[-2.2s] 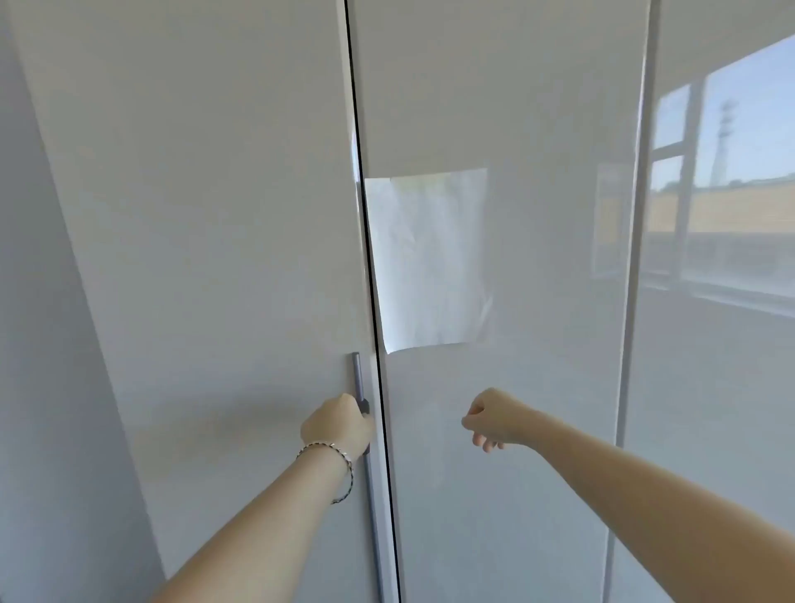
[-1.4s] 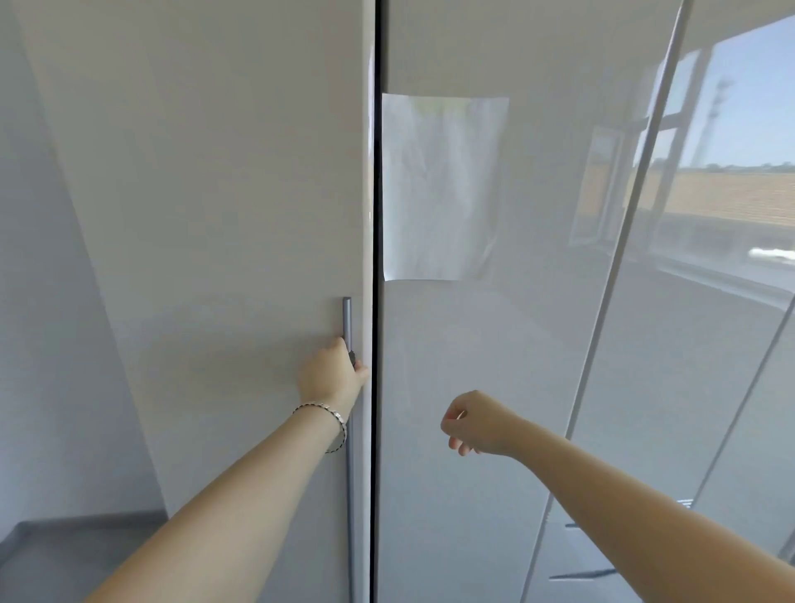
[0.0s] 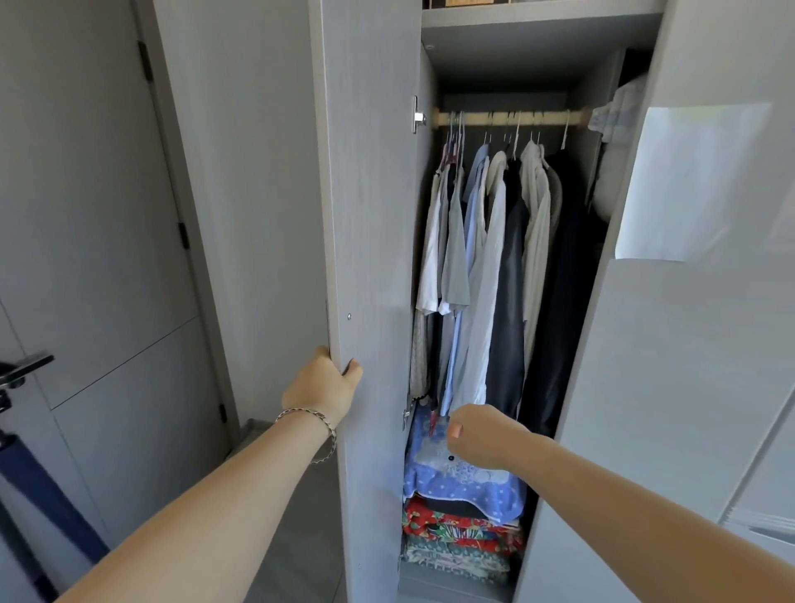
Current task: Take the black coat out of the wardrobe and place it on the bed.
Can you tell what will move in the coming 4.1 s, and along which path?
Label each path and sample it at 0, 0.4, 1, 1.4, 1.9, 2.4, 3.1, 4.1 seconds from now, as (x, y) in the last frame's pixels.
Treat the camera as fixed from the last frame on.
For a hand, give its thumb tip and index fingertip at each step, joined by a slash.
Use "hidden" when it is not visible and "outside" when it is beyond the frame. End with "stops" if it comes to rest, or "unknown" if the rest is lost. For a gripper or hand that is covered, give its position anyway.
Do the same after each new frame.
wardrobe door: (370, 286) (381, 116) stops
black zip-up coat: (562, 292) (562, 292) (562, 292) (562, 292) (569, 228) (568, 231) (717, 433) hidden
left hand: (349, 358)/(338, 366) (497, 359)/(490, 367) (521, 249)/(522, 250) (502, 172)/(498, 177) (497, 158)/(494, 163) (505, 163)/(505, 164) (606, 297)/(603, 305) unknown
right hand: (466, 433)/(469, 450) (567, 375)/(577, 385) (601, 261)/(600, 273) (559, 166)/(559, 174) (560, 159)/(558, 170) (561, 158)/(562, 157) (756, 338)/(744, 335) unknown

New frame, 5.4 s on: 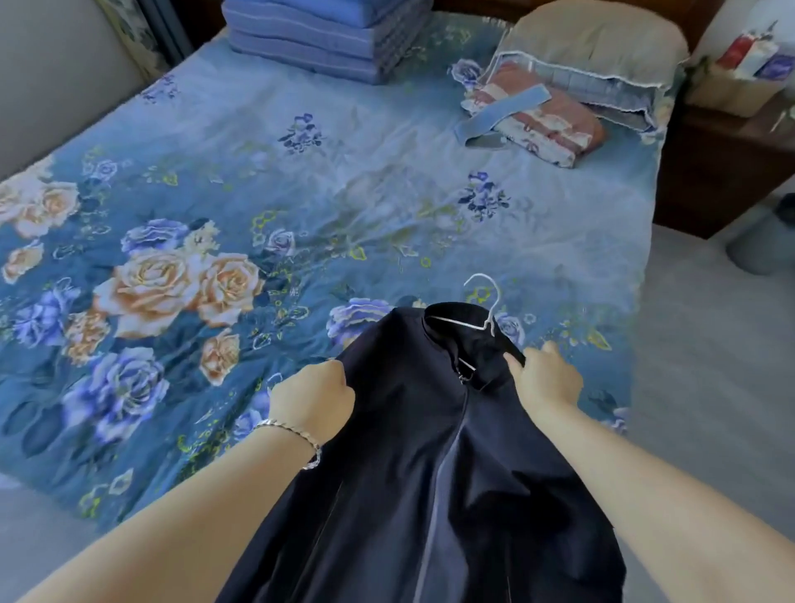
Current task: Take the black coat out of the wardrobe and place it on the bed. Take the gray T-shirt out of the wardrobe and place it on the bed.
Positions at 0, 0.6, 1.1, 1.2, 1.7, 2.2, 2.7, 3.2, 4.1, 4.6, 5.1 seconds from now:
black zip-up coat: (441, 491) outside stops
left hand: (334, 378)/(334, 381) (266, 404)/(278, 407) outside unknown
right hand: (512, 347)/(529, 355) (420, 380)/(426, 392) outside outside unknown

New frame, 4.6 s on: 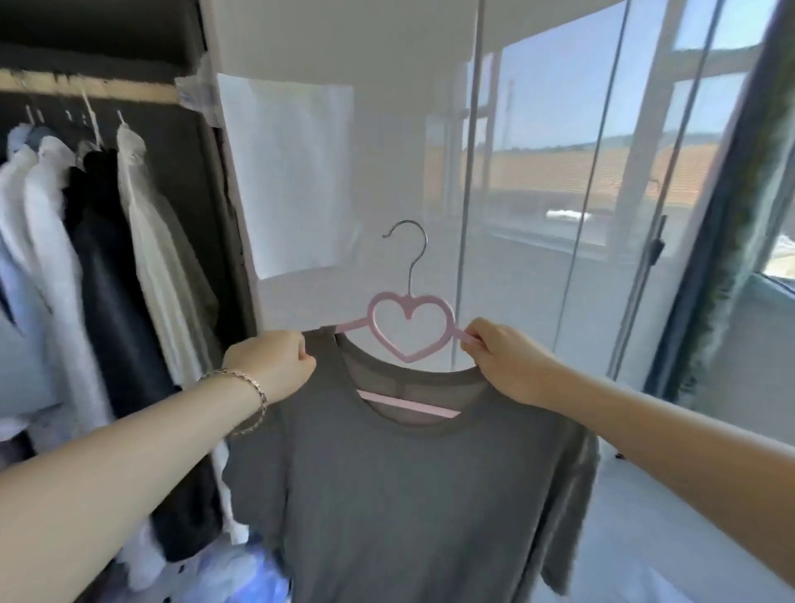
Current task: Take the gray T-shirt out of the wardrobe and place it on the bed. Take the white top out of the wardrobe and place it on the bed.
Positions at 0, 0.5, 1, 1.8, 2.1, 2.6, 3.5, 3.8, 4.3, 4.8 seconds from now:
gray T-shirt: (410, 491) outside hidden hidden hidden hidden hidden hidden hidden hidden
left hand: (304, 350)/(303, 363) (681, 521)/(669, 536) outside unknown
right hand: (462, 333)/(467, 355) outside unknown

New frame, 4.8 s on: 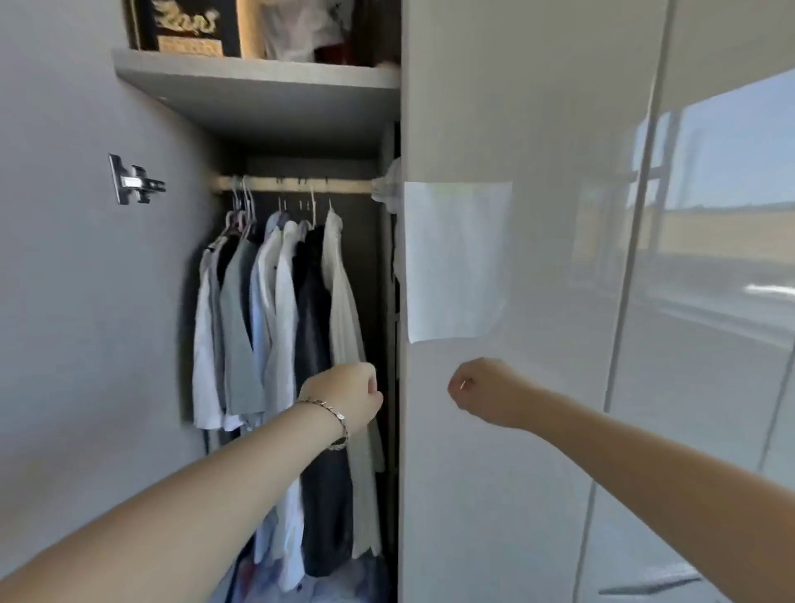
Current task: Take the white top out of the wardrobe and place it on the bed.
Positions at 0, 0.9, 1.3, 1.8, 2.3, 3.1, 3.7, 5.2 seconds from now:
white hooded top: (348, 342) (337, 305) (344, 296) (346, 342) (493, 566) hidden hidden hidden
left hand: (370, 382)/(373, 394) (274, 263)/(277, 268) (269, 251)/(274, 255) (289, 283)/(290, 288) (429, 419)/(427, 429) outside unknown
right hand: (454, 387)/(447, 394) (329, 242)/(336, 244) (340, 233)/(344, 235) (362, 288)/(363, 294) (561, 492)/(573, 515) unknown

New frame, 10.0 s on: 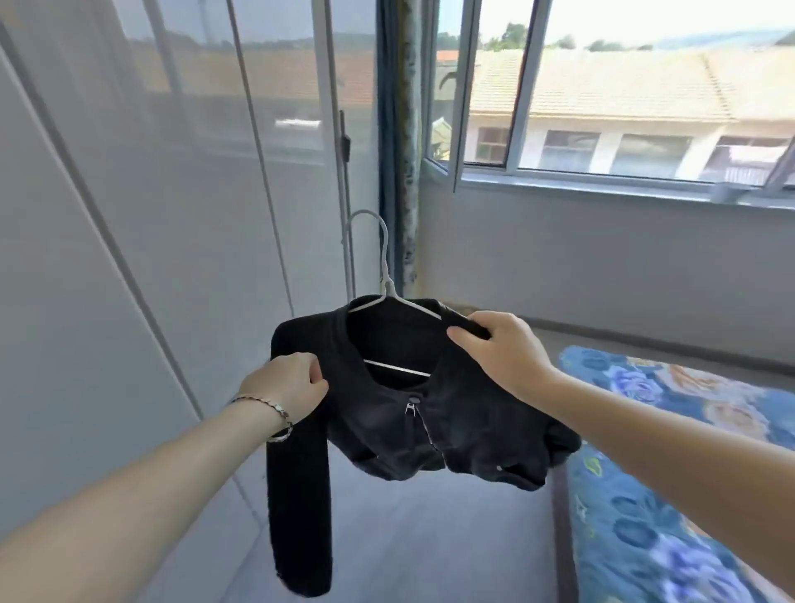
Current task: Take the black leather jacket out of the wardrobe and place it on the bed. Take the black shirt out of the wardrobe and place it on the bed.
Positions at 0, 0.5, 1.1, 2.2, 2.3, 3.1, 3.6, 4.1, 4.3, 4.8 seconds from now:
black leather jacket: (416, 410) (703, 597) hidden outside outside hidden hidden hidden hidden hidden
left hand: (315, 371)/(317, 381) (525, 432)/(526, 442) outside outside outside (490, 491)/(492, 503) (53, 422)/(69, 431) unknown
right hand: (451, 325)/(469, 351) outside unknown

